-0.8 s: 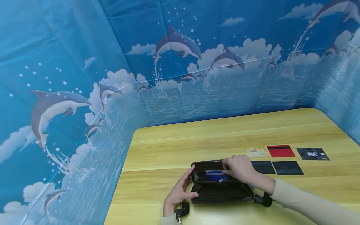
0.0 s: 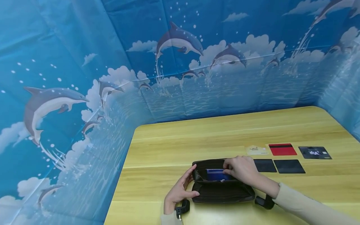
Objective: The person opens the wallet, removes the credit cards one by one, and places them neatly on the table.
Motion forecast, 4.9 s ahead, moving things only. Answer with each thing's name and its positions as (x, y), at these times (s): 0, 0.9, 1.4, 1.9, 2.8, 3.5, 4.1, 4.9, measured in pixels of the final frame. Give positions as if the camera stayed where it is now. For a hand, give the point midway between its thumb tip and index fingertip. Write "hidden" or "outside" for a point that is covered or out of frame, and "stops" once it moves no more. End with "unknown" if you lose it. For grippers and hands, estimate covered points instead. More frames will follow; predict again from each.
blue card with silver stripe: (218, 175) (216, 167) (215, 166) (216, 161) (227, 156) (241, 153) (266, 149) (307, 160)
right hand: (230, 171) (232, 169) (230, 167) (230, 160) (238, 153) (255, 151) (280, 150) (325, 155)

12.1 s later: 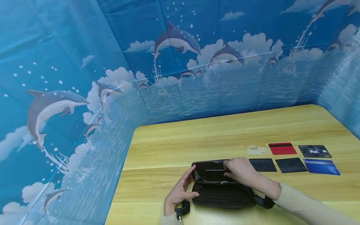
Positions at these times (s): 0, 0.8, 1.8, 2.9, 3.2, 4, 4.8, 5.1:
glossy black card: (217, 171) (217, 171) (216, 171) (215, 170) (215, 169) (215, 167) (231, 160) (245, 157)
right hand: (232, 173) (232, 173) (231, 173) (231, 172) (231, 170) (230, 165) (245, 156) (259, 151)

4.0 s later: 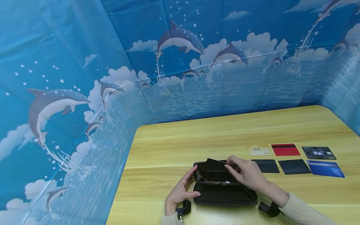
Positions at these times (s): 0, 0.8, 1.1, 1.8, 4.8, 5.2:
glossy black card: (217, 167) (233, 161) (247, 157) (271, 178) hidden (274, 185)
right hand: (232, 166) (247, 157) (262, 152) (281, 169) unknown

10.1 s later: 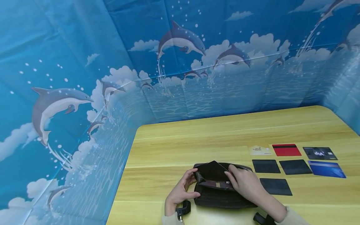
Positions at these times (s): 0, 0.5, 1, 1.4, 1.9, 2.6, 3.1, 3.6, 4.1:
glossy black card: (217, 171) (217, 171) (217, 169) (224, 167) (229, 165) (248, 158) (261, 156) (285, 159) (302, 163)
right hand: (234, 175) (234, 175) (235, 171) (239, 168) (243, 165) (263, 158) (278, 156) (306, 153) (321, 154)

